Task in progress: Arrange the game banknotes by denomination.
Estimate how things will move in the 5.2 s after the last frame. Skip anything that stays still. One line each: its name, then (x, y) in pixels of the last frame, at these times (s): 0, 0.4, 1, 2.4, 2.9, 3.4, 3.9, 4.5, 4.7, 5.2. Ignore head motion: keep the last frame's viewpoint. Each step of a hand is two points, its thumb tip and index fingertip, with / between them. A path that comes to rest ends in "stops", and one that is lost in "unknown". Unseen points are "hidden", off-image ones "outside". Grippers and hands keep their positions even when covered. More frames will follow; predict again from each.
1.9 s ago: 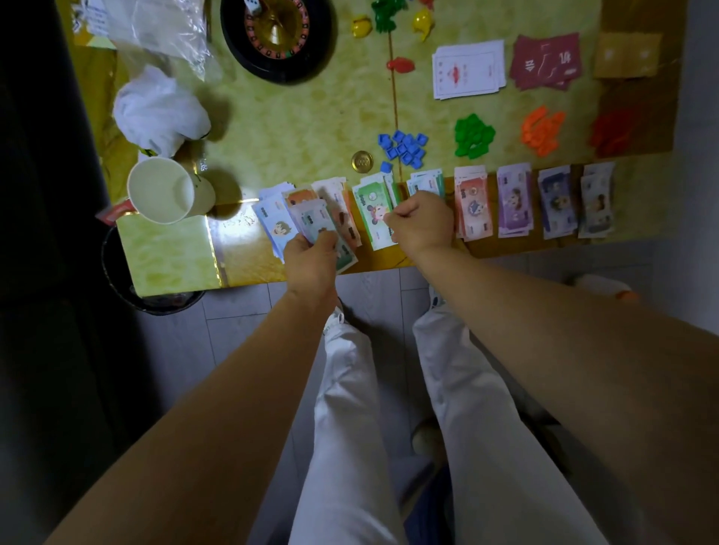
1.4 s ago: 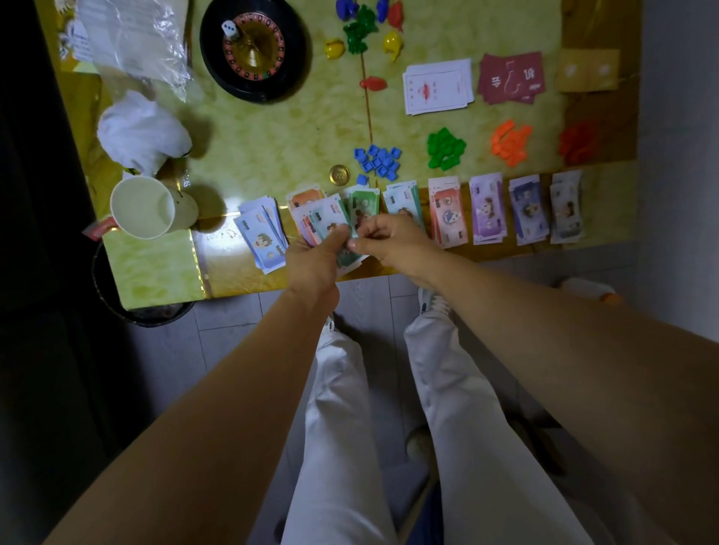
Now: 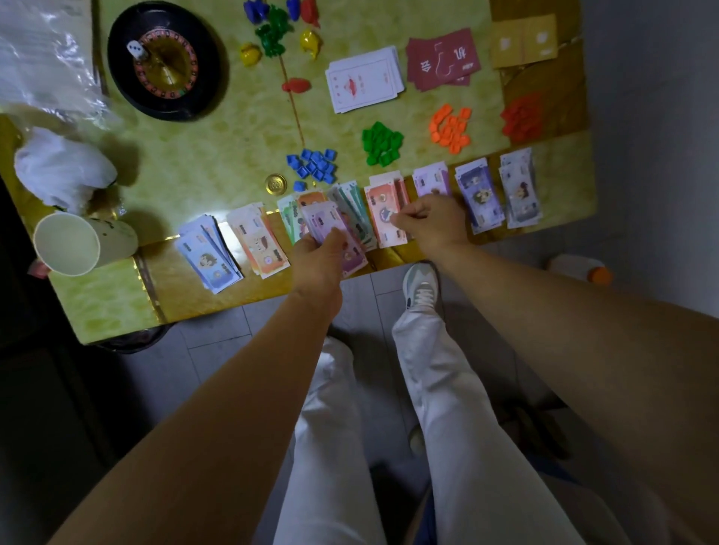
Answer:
bundle of mixed play banknotes: (329, 229) (346, 226) (386, 209) (429, 201) (471, 190) (473, 195) (390, 203) (151, 296) (139, 299) (165, 282)
purple play banknote: (335, 235) (351, 232) (416, 200) (429, 192) stops
indigo play banknote: hidden hidden (396, 213) (478, 194) stops
grey play banknote: hidden hidden hidden (436, 205) (498, 189) (518, 185) stops
blue play banknote: hidden hidden hidden hidden (476, 191) (480, 196) (424, 194) (194, 265) (193, 258) (200, 248)
orange play banknote: hidden hidden hidden hidden hidden hidden (390, 208) (172, 296) (164, 295) (194, 281)
left hand: (341, 237)/(342, 227) (360, 232)/(357, 223) (402, 216)/(399, 210) (443, 208)/(444, 203) (476, 202)/(483, 204) (483, 198)/(482, 195) (396, 220)/(408, 210) (167, 303)/(164, 293) (162, 304)/(156, 292) (183, 291)/(182, 279)
right hand: (391, 216)/(399, 223) (376, 216)/(385, 215) (431, 205)/(431, 207) (474, 195)/(487, 197) (507, 205)/(511, 205) (522, 187)/(527, 185) (435, 208)/(442, 209) (211, 274)/(214, 267) (208, 259)/(205, 259) (191, 279)/(201, 282)

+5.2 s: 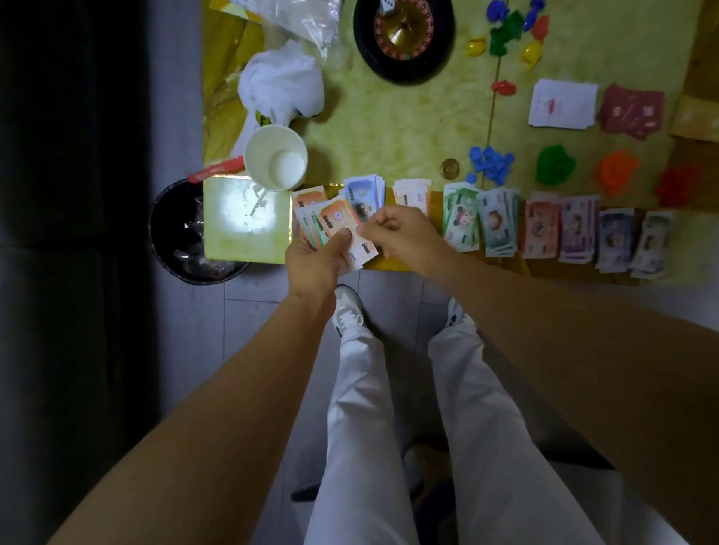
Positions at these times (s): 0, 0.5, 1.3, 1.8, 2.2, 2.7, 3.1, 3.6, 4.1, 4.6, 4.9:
bundle of mixed play banknotes: (326, 225) (360, 225) (411, 208) (424, 214) (458, 202) (459, 212) (464, 212) (500, 215) (509, 219) (538, 221) (541, 224)
orange play banknote: (347, 233) (413, 216) hidden hidden (411, 210) stops
green play banknote: hidden (369, 232) (436, 213) (464, 218) hidden hidden hidden (458, 213) stops
teal play banknote: hidden hidden (413, 210) (434, 219) (481, 213) (491, 221) (502, 219) stops
red play banknote: hidden hidden hidden hidden (458, 203) (461, 218) (468, 219) (532, 224) (541, 223) stops
purple play banknote: hidden hidden hidden hidden hidden hidden hidden (504, 221) (516, 225) (573, 222) (578, 223)
left hand: (345, 238)/(337, 227) (373, 234)/(375, 226) (428, 219)/(433, 212) (440, 221)/(433, 213) (466, 215)/(472, 210) (464, 218)/(459, 211) (472, 221)/(472, 213) (505, 224)/(512, 220) (518, 228)/(518, 221) (542, 232)/(547, 226) (549, 232)/(548, 225)
right hand: (357, 230)/(367, 235) (418, 221)/(428, 239) (448, 222)/(449, 230) (465, 210)/(473, 223) (490, 220)/(495, 226) (502, 218)/(510, 236) (500, 213)/(510, 221) (539, 229)/(542, 234) (543, 220)/(559, 229) (575, 233)/(577, 240) (577, 226)/(594, 234)

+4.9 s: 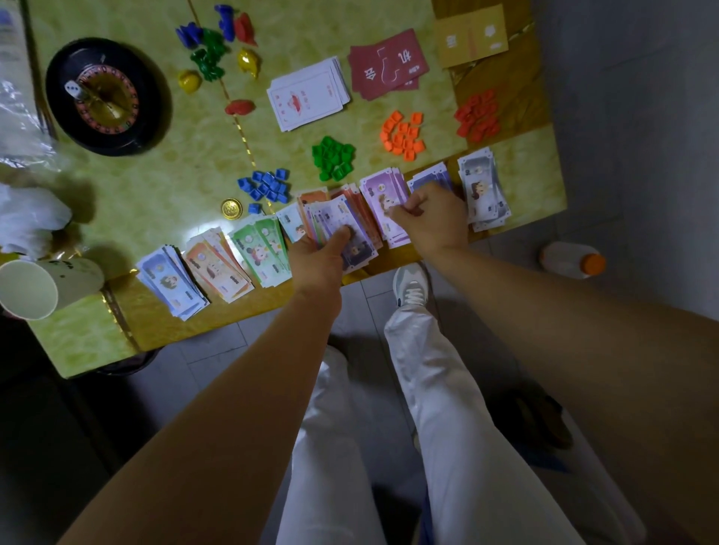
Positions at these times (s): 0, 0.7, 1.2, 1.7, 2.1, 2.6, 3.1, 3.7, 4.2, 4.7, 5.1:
bundle of mixed play banknotes: (336, 228) (371, 217) (403, 200) (436, 199) (418, 195) (310, 224) (133, 315) (120, 323) (146, 308) (174, 286) (199, 271)
indigo play banknote: (345, 230) (426, 201) (434, 198) stops
grey play banknote: hidden (378, 219) (416, 199) (478, 188) stops
blue play banknote: hidden hidden hidden (439, 201) (423, 198) (331, 217) (192, 271) (173, 281) stops
orange play banknote: hidden hidden hidden hidden hidden hidden (154, 311) (141, 315) (214, 266) (209, 259) (209, 259)
green play banknote: hidden hidden hidden hidden hidden hidden hidden hidden (156, 309) (186, 282) (239, 256)
left hand: (349, 231)/(343, 226) (383, 227)/(383, 220) (420, 203)/(415, 217) (448, 208)/(445, 200) (431, 198)/(431, 200) (323, 238)/(323, 224) (156, 320)/(143, 312) (136, 323)/(136, 318) (167, 308)/(157, 306) (193, 281)/(191, 282) (218, 269)/(211, 269)
right hand: (388, 207)/(406, 209) (435, 205)/(447, 217) (424, 212)/(435, 210) (486, 191)/(498, 192) (441, 185)/(447, 203) (345, 224)/(347, 224) (198, 279)/(203, 275) (159, 289)/(171, 287) (214, 277)/(225, 277) (201, 295)/(207, 290) (255, 261)/(256, 262)

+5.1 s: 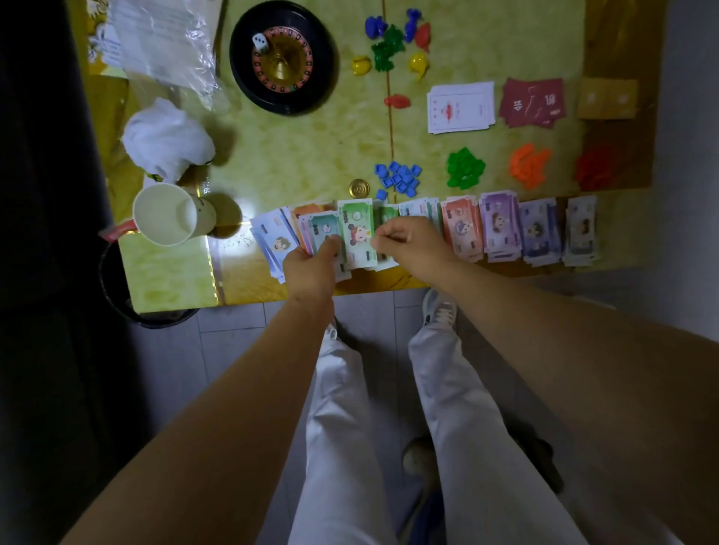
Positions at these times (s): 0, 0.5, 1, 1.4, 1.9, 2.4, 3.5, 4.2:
bundle of mixed play banknotes: (322, 238) (346, 236) (373, 233) (380, 234) (415, 234) (435, 234) (486, 234) (519, 234)
green play banknote: (358, 234) (371, 225) stops
teal play banknote: (329, 240) (353, 236) (424, 233) (421, 233) hidden hidden (421, 229) (421, 229)
red play banknote: hidden hidden (378, 237) (387, 237) (452, 227) (462, 224) stops
purple play banknote: hidden hidden hidden hidden (413, 239) (440, 236) (497, 214) (497, 214)
indigo play banknote: hidden hidden hidden hidden hidden hidden (486, 234) (542, 223)
left hand: (338, 241)/(337, 239) (364, 237)/(361, 238) (392, 239)/(385, 239) (398, 241)/(387, 237) (422, 240)/(423, 240) (451, 239)/(446, 238) (505, 239)/(488, 248) (535, 239)/(525, 239)
right hand: (373, 242)/(372, 244) (367, 245)/(377, 242) (427, 246)/(434, 247) (427, 237)/(443, 235) (455, 246)/(460, 245) (463, 234)/(469, 237) (502, 254)/(503, 254) (547, 225)/(550, 232)

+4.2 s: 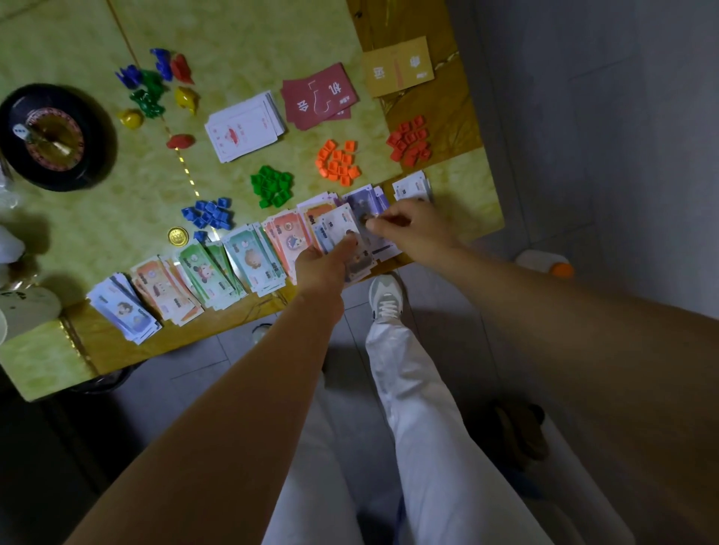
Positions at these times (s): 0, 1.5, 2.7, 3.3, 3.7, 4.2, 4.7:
bundle of mixed play banknotes: (340, 238) (235, 253) (91, 338) (115, 327) (142, 308) (166, 300) (192, 275)
grey play banknote: (345, 239) (407, 213) stops
blue play banknote: hidden (277, 241) (117, 303) stops
orange play banknote: hidden (234, 249) (96, 326) (162, 293) (156, 287) stops
green play banknote: hidden hidden hidden (122, 323) (154, 302) (201, 273) hidden
teal play banknote: hidden hidden hidden hidden hidden (173, 298) (244, 253)
left hand: (356, 239)/(351, 241) (258, 261)/(262, 257) (111, 334)/(106, 332) (128, 328)/(126, 326) (159, 308)/(157, 306) (176, 301)/(178, 302) (195, 287)/(207, 278)
right hand: (366, 221)/(377, 225) (286, 248)/(292, 250) (110, 316)/(127, 319) (168, 290)/(180, 287) (164, 317)/(169, 317) (208, 284)/(222, 285) (249, 275)/(262, 270)

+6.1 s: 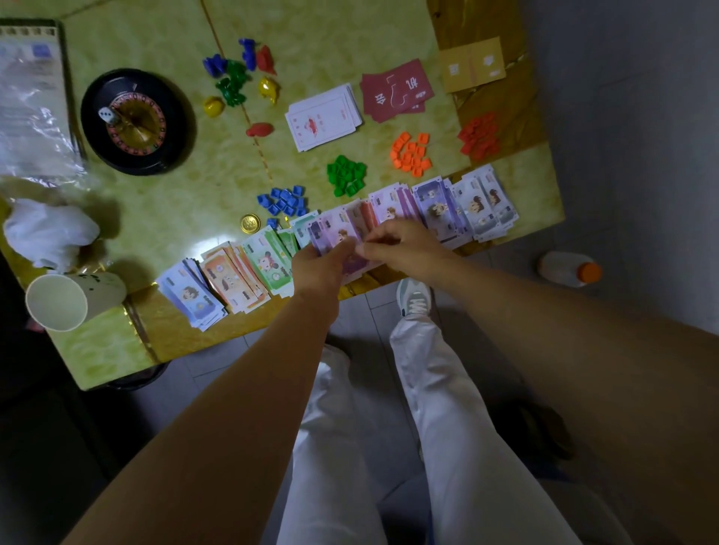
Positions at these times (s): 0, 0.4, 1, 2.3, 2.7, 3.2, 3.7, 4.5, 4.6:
bundle of mixed play banknotes: (336, 239) (348, 232) (382, 227) hidden hidden hidden hidden hidden hidden
purple play banknote: (343, 237) (387, 224) (390, 214) stops
indigo play banknote: hidden (348, 231) (383, 224) (448, 211) (446, 204) (439, 217) stops
grey play banknote: hidden hidden hidden (511, 198) (509, 176) hidden hidden (381, 153) (381, 153)
left hand: (354, 242)/(351, 241) (355, 237)/(360, 241) (386, 230)/(374, 246) (445, 221)/(450, 210) (455, 215)/(457, 212) (279, 199)/(286, 183) (150, 191)/(112, 154) (32, 116)/(40, 98) (8, 104)/(3, 88)
right hand: (357, 248)/(362, 247) (394, 240)/(403, 243) (392, 245)/(397, 243) (497, 202)/(505, 192) (469, 217)/(465, 204) (344, 164)/(341, 166) (229, 178)/(219, 144) (143, 91)/(137, 81) (128, 73)/(126, 70)

